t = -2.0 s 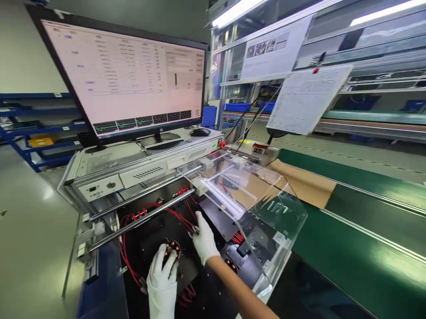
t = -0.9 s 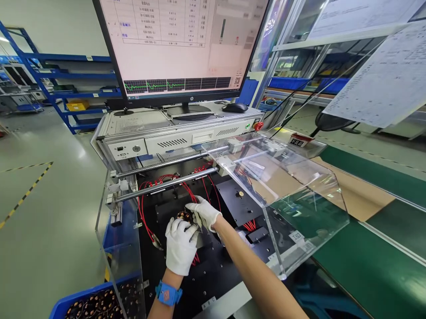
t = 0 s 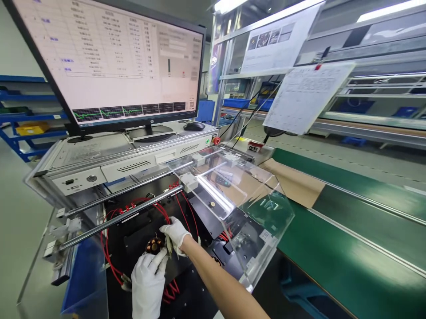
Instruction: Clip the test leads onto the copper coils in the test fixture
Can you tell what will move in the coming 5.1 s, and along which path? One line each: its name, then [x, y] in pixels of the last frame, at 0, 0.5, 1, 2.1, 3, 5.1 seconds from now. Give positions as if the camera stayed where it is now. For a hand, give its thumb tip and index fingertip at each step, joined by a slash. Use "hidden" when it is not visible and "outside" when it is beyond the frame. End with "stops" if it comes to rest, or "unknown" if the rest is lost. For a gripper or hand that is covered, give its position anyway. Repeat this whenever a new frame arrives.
red test leads with clips: [125, 282] [125, 282] [125, 282] [125, 282] [125, 282] [119, 291]
left hand: [162, 257]/[164, 251] [165, 257]/[165, 251] [164, 257]/[165, 250] [165, 257]/[165, 251] [164, 258]/[163, 253] [126, 281]/[118, 276]
right hand: [161, 230]/[163, 222] [160, 229]/[162, 221] [160, 225]/[164, 221] [162, 227]/[164, 223] [169, 220]/[171, 222] [152, 279]/[150, 280]

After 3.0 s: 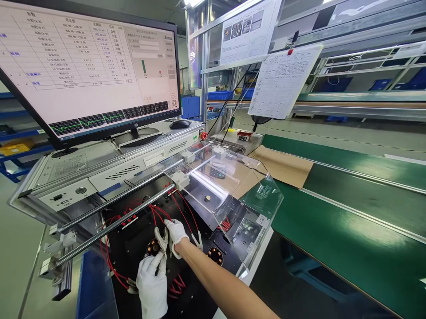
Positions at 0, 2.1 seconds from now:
red test leads with clips: [130, 284] [125, 296]
left hand: [164, 258]/[162, 253] [130, 286]/[122, 283]
right hand: [165, 220]/[168, 222] [154, 279]/[153, 281]

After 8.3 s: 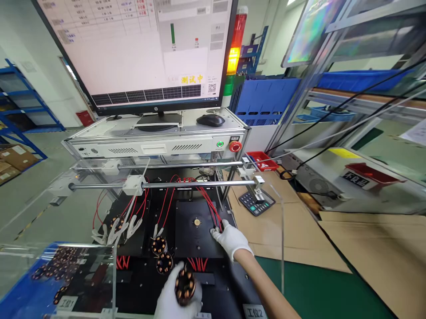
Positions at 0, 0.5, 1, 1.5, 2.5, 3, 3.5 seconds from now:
round copper coil stator: [184, 286] [198, 223] stops
red test leads with clips: [158, 231] [158, 231] [158, 231] [158, 231] [158, 231] [159, 224] [170, 219]
left hand: [195, 288]/[184, 255] [200, 233]/[196, 210] [203, 234]/[207, 231] [203, 235]/[206, 232] [187, 250]/[193, 239] [169, 231]/[164, 223] [175, 222]/[175, 218]
right hand: [213, 229]/[220, 224] [210, 205]/[214, 209] [202, 206]/[207, 207] [201, 208]/[206, 208] [216, 208]/[222, 210] [212, 208]/[219, 209] [217, 207]/[222, 206]

